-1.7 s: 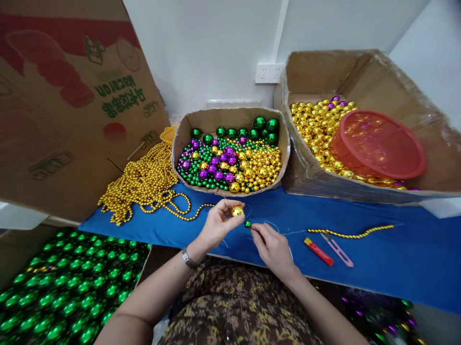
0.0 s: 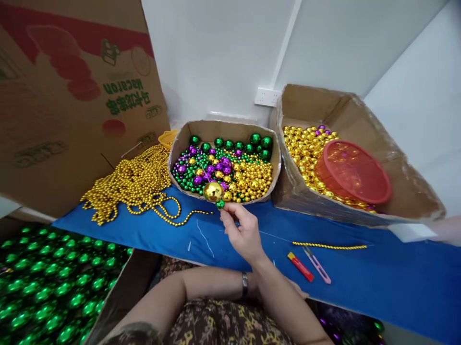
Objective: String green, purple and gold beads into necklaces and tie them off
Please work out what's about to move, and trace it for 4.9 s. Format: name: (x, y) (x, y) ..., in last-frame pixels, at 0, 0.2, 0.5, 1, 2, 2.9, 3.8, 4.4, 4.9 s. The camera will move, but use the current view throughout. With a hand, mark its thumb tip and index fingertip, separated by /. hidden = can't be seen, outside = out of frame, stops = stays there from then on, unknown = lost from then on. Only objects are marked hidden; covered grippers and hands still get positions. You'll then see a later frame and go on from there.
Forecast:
long beading needle with thread: (217, 198) (233, 202) (294, 194) (252, 204) (243, 194) (222, 194) (225, 201) (238, 226) (240, 210)
medium gold bead: (212, 192) (230, 196) (296, 187) (249, 203) (242, 205) (227, 210) (229, 215) (242, 234) (250, 240)
small green bead: (220, 203) (236, 207) (294, 203) (256, 210) (248, 201) (234, 213) (236, 220) (247, 234) hidden
small purple bead: hidden hidden hidden hidden hidden (209, 177) (215, 193) (235, 230) (246, 234)
right hand: (222, 213)/(218, 212) (239, 214)/(235, 213) (284, 211)/(282, 207) (258, 217)/(254, 215) (251, 207)/(247, 206) (238, 220)/(234, 218) (241, 227)/(237, 224) (252, 238)/(247, 231) (248, 224)/(242, 218)

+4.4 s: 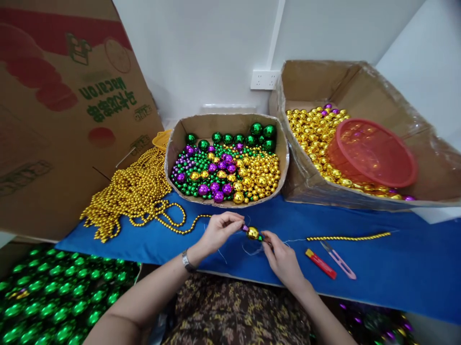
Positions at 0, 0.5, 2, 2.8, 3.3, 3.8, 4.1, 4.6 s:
long beading needle with thread: (249, 231) (250, 216) (240, 195) (248, 206) (243, 203) (276, 199) (271, 202) (255, 199)
medium gold bead: (253, 233) (293, 225) stops
small green bead: (261, 238) hidden hidden hidden hidden (316, 229) stops
small purple bead: (246, 229) (258, 232) stops
large green bead: (204, 146) (204, 146) (222, 174) (239, 192) (244, 197) (279, 204) (275, 207) (262, 208)
left hand: (242, 223)/(243, 223) (243, 200)/(247, 202) (216, 167)/(222, 165) (241, 198)/(241, 180) (245, 205)/(247, 185) (253, 197)/(253, 201) (254, 197)/(253, 200) (246, 175)/(248, 174)
right hand: (266, 242)/(260, 234) (261, 229)/(253, 222) (257, 214)/(251, 209) (259, 215)/(252, 211) (258, 216)/(251, 211) (282, 217)/(279, 222) (280, 218)/(276, 221) (272, 222)/(265, 219)

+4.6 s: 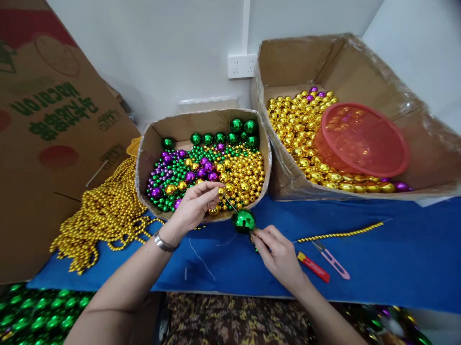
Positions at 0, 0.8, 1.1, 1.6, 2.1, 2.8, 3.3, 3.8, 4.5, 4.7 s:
long beading needle with thread: (236, 211) (235, 233) (247, 241) (236, 237) (240, 230) hidden (364, 185) (281, 198) (266, 199) (260, 201)
large green bead: (244, 221) (237, 238) (251, 243) (244, 251) (249, 242) (255, 233) stops
small gold bead: (221, 192) (232, 224) (242, 240) (242, 254) (246, 245) (249, 234) (252, 249) stops
left hand: (219, 190)/(224, 186) (234, 225)/(232, 219) (236, 238)/(238, 238) (229, 240)/(231, 236) (255, 248)/(258, 241) (263, 240)/(258, 223) (254, 257)/(251, 225) (209, 171)/(204, 156) (180, 151)/(172, 145) unknown
right hand: (255, 237)/(249, 233) (244, 251)/(239, 252) (261, 246)/(254, 240) (245, 244)/(237, 238) (250, 248)/(241, 239) (392, 276)/(364, 231) (330, 255)/(309, 236) (281, 242)/(270, 235) (267, 228)/(259, 225) (260, 225)/(253, 223)

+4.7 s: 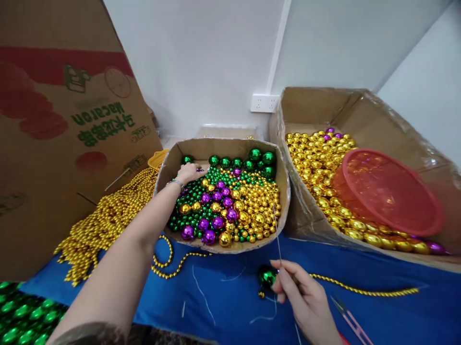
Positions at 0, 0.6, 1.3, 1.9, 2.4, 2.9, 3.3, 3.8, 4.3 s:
long beading needle with thread: (278, 240) (275, 239) (296, 238) (334, 227) (335, 230) (293, 239) (264, 249) (261, 253) (255, 259)
medium purple bead: hidden hidden hidden hidden hidden hidden (241, 212) (242, 221) (241, 237)
medium purple bead: hidden (255, 200) (274, 214) stops
right hand: (278, 269)/(269, 264) (278, 266)/(268, 261) (297, 270)/(286, 264) (329, 273)/(310, 263) (322, 275)/(308, 264) (294, 277)/(281, 266) (283, 287)/(271, 274) (281, 290)/(270, 280) (274, 289)/(264, 278)

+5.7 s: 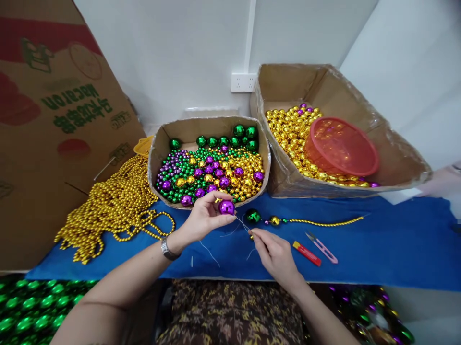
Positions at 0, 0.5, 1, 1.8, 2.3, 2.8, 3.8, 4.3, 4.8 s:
long beading needle with thread: (241, 222) (235, 221) (234, 213) (236, 212) (232, 212) (236, 210) (241, 207) (238, 209) (235, 212)
medium purple bead: (226, 208) (229, 215) (242, 222) (242, 219) (241, 221) (243, 219) (251, 221) (248, 221) (244, 222)
small green bead: hidden hidden hidden (203, 172) (216, 191) (234, 207) (245, 211) (240, 211) (235, 213)
left hand: (235, 219)/(230, 199) (236, 228)/(234, 205) (183, 168)/(184, 165) (201, 170)/(203, 168) (215, 191)/(215, 186) (217, 193)/(217, 179) (224, 190)/(224, 184) (212, 183)/(220, 179) (221, 196)/(225, 188)

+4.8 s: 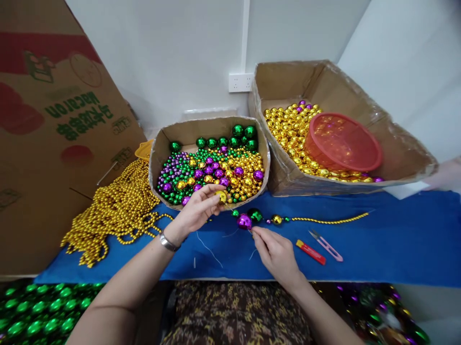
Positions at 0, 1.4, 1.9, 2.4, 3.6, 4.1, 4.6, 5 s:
long beading needle with thread: (235, 213) (244, 211) (242, 212) (230, 210) (243, 211) (254, 172) outside (408, 156)
medium purple bead: (244, 222) (255, 226) (253, 226) (247, 227) (244, 243) (252, 230) (241, 215) (241, 215)
small green bead: (236, 214) (248, 218) (246, 217) (239, 219) hidden hidden hidden hidden
medium gold bead: (221, 197) (240, 207) (237, 206) (228, 208) (247, 237) (262, 239) (245, 230) (237, 226)
small purple bead: hidden hidden hidden (210, 194) hidden hidden hidden (238, 234)
left hand: (221, 197)/(224, 189) (195, 173)/(197, 169) (184, 168)/(186, 167) (209, 191)/(213, 186) (241, 214)/(241, 215) (266, 249)/(266, 224) (240, 234)/(246, 228) (239, 222)/(245, 217)
right hand: (256, 234)/(249, 229) (260, 234)/(256, 216) (260, 235)/(256, 216) (255, 236)/(250, 219) (252, 230)/(243, 217) (262, 210)/(248, 209) (448, 196)/(425, 200) (358, 202)/(345, 194)

